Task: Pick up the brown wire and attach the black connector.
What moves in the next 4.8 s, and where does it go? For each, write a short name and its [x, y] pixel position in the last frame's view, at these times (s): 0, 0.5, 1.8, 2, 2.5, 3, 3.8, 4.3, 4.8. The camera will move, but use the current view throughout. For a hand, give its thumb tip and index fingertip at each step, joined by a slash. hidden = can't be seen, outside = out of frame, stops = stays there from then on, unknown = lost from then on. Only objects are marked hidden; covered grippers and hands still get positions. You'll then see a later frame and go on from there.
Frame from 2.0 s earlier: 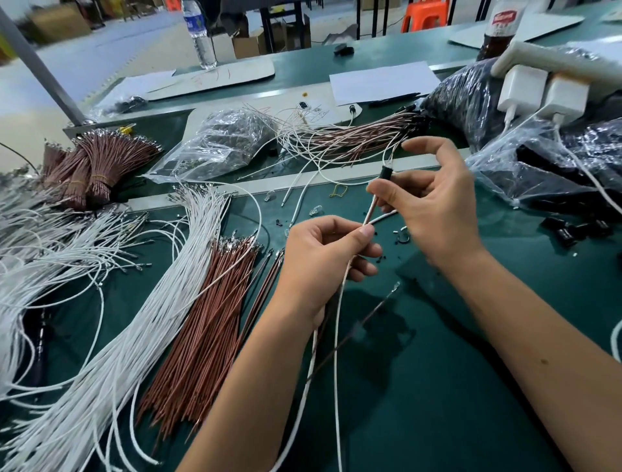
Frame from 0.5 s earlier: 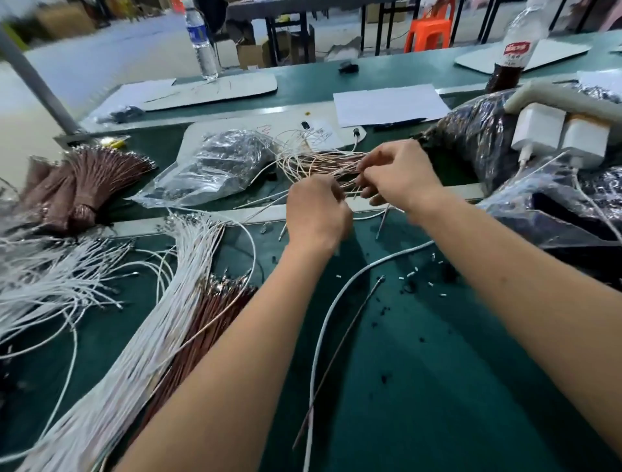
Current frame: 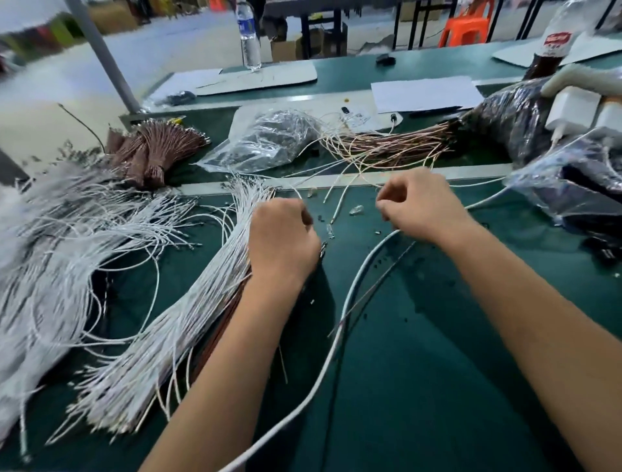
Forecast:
small black connector: hidden hidden hidden hidden [358, 186] [367, 200] [381, 220] [390, 220] [391, 219]
brown wire: hidden hidden [328, 245] [352, 208] [356, 166] [398, 223] [448, 195] [452, 195] [458, 198]
left hand: [304, 218]/[310, 214] [436, 229]/[438, 228] [328, 190]/[315, 213] [346, 190]/[332, 209] [350, 171]/[354, 192] [355, 194]/[351, 202] [376, 229]/[383, 215] [381, 221]/[386, 218] [381, 221]/[385, 217]
right hand: [381, 203]/[377, 208] [472, 238]/[474, 225] [342, 236]/[340, 238] [374, 190]/[373, 189] [366, 238]/[372, 245] [395, 222]/[401, 225] [401, 210]/[409, 210] [397, 215]/[403, 214] [398, 215]/[404, 215]

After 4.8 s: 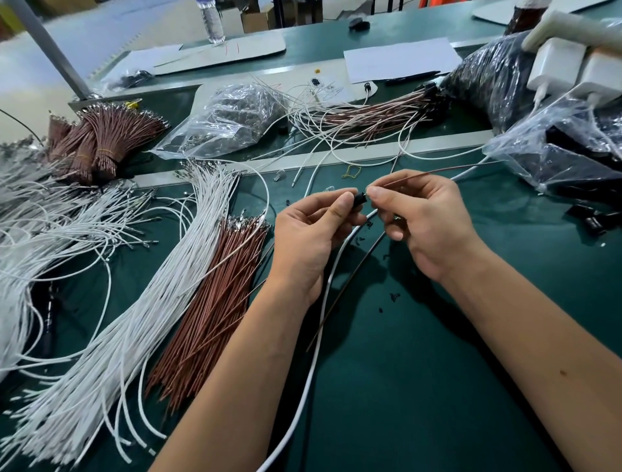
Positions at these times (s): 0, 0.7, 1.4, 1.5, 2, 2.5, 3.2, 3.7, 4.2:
small black connector: [360, 200] [356, 198] [363, 204] [365, 204] [372, 218] [370, 220] [351, 201] [338, 198] [350, 202]
brown wire: [431, 171] [424, 171] [447, 178] [447, 176] [428, 164] [412, 160] [334, 195] [337, 204] [369, 252]
left hand: [349, 202]/[354, 198] [348, 203]/[349, 202] [357, 211]/[358, 205] [360, 215]/[359, 205] [376, 230]/[349, 216] [377, 234]/[354, 214] [349, 202]/[344, 195] [331, 194]/[332, 188] [348, 200]/[346, 190]
right hand: [368, 195]/[373, 194] [372, 189]/[365, 196] [364, 192]/[364, 200] [374, 179]/[363, 198] [376, 181]/[356, 201] [370, 195]/[352, 211] [347, 214]/[353, 219] [339, 226]/[344, 244] [352, 227]/[358, 242]

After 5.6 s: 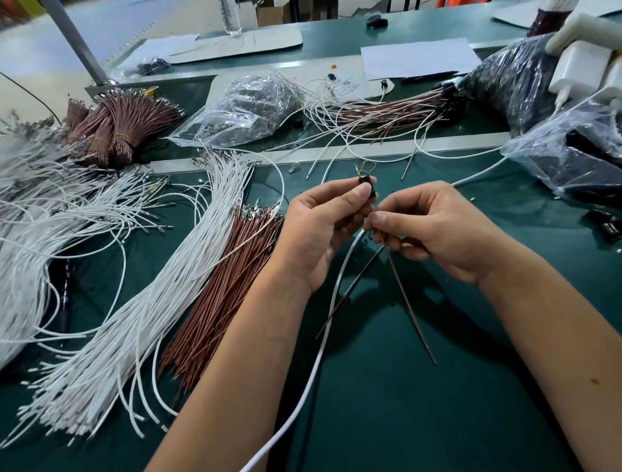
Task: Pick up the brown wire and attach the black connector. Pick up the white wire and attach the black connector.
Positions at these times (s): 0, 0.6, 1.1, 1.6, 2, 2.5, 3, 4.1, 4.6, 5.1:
small black connector: [366, 184] [367, 185] [364, 184] [360, 183] [362, 182] [366, 181] [365, 182] [347, 181] [225, 173] [343, 180]
brown wire: [394, 268] [395, 272] [403, 272] [403, 273] [404, 275] [403, 273] [404, 274] [393, 277] [290, 251] [313, 279]
white wire: hidden hidden hidden hidden hidden hidden hidden hidden [249, 212] [426, 103]
left hand: [367, 195]/[372, 186] [368, 196]/[370, 189] [365, 194]/[367, 188] [363, 190]/[365, 184] [362, 191]/[364, 184] [364, 192]/[370, 182] [362, 193]/[368, 183] [344, 185]/[352, 183] [220, 176]/[231, 172] [335, 184]/[338, 187]
right hand: [369, 222]/[370, 231] [371, 222]/[366, 233] [372, 224]/[371, 237] [372, 229]/[369, 240] [372, 228]/[370, 242] [372, 226]/[370, 239] [372, 228]/[369, 239] [361, 234]/[364, 248] [268, 180]/[284, 191] [422, 72]/[417, 88]

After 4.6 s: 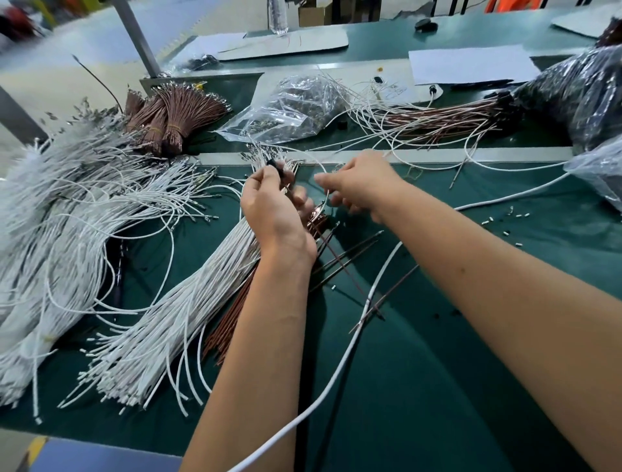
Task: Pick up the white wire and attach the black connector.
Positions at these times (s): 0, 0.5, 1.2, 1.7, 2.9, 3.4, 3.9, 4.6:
small black connector: [276, 169] [394, 184] [424, 200] [423, 202] [438, 204] [429, 203] [441, 212] [443, 217]
brown wire: [331, 251] [355, 282] [367, 288] [368, 288] [370, 287] [369, 288] [391, 312] [380, 311]
white wire: [292, 209] [494, 112] [499, 103] [565, 103] [544, 106] [548, 105] [530, 101] [484, 115]
left hand: [271, 172]/[282, 169] [385, 188]/[388, 191] [422, 210]/[418, 206] [417, 215]/[420, 206] [439, 217]/[430, 211] [429, 218]/[419, 210] [431, 213]/[433, 216] [432, 221]/[429, 219]
right hand: [314, 179]/[328, 191] [494, 79]/[486, 96] [436, 196]/[431, 199] [483, 171]/[479, 176] [460, 184]/[460, 189] [447, 189]/[451, 193] [447, 192]/[451, 199] [456, 190]/[458, 200]

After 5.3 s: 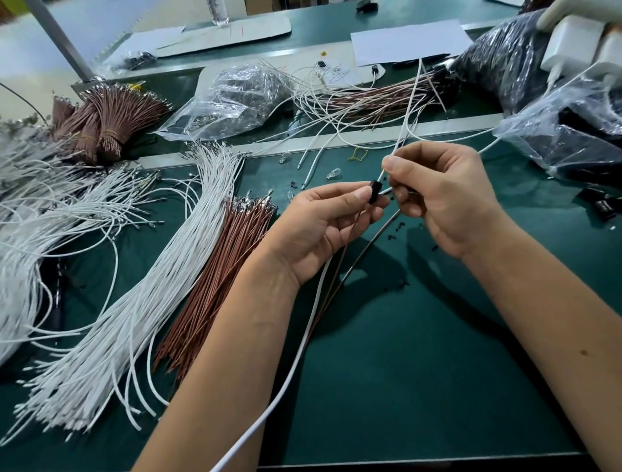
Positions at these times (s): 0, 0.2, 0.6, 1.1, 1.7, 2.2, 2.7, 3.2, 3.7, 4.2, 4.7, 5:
small black connector: [374, 192] [371, 189] [371, 189] [373, 192] [368, 188] [372, 189] [372, 189] [377, 195] [373, 190] [348, 171] [334, 169] [343, 171]
brown wire: [335, 275] [336, 273] [335, 275] [334, 275] [327, 274] [334, 275] [330, 277] [339, 288] [339, 278] [380, 268] [370, 270] [358, 280]
white wire: [418, 76] [426, 75] [416, 79] [425, 75] [419, 78] [424, 74] [405, 89] [402, 94] [401, 98] [340, 124] [329, 147] [344, 171]
left hand: [368, 195]/[377, 191] [363, 190]/[379, 193] [362, 190]/[380, 193] [366, 192]/[380, 192] [359, 190]/[373, 189] [366, 187]/[376, 190] [364, 183]/[378, 191] [372, 195]/[375, 197] [369, 190]/[383, 182] [348, 174]/[347, 162] [331, 170]/[334, 163] [340, 171]/[345, 163]
right hand: [384, 162]/[391, 167] [390, 159]/[395, 164] [390, 163]/[395, 171] [388, 165]/[393, 170] [390, 163]/[393, 170] [386, 164]/[394, 168] [381, 170]/[384, 174] [394, 152]/[383, 166] [389, 161]/[380, 168] [356, 181]/[365, 195] [364, 237]/[377, 243] [350, 241]/[351, 257]

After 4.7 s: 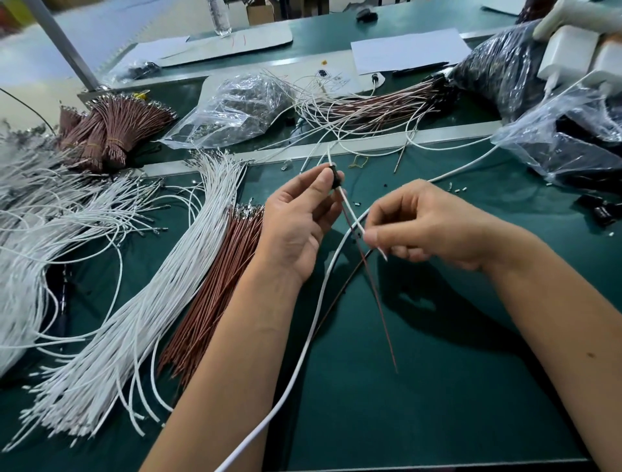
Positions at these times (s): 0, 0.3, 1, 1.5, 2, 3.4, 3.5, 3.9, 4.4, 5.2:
small black connector: [334, 177] [344, 179] [341, 189] [356, 190] [372, 195] [359, 177] [363, 180] [371, 186] [376, 189] [374, 183]
brown wire: [370, 276] [359, 286] [355, 288] [359, 288] [374, 294] [373, 281] [372, 279] [371, 274] [373, 271] [373, 267]
white wire: [329, 156] [344, 179] [365, 268] [361, 305] [380, 324] [390, 311] [389, 314] [385, 319] [379, 322] [372, 326]
left hand: [332, 178]/[334, 171] [341, 179]/[345, 171] [338, 186]/[339, 179] [352, 190]/[353, 184] [369, 201]/[370, 189] [367, 195]/[357, 178] [372, 198]/[362, 178] [382, 209]/[374, 181] [384, 212]/[378, 188] [385, 205]/[375, 179]
right hand: [365, 243]/[377, 249] [350, 248]/[352, 264] [351, 226]/[361, 244] [350, 210]/[358, 229] [370, 210]/[379, 227] [360, 235]/[374, 235] [371, 213]/[367, 219] [372, 202]/[372, 206] [372, 202]/[377, 200] [368, 201]/[386, 207]

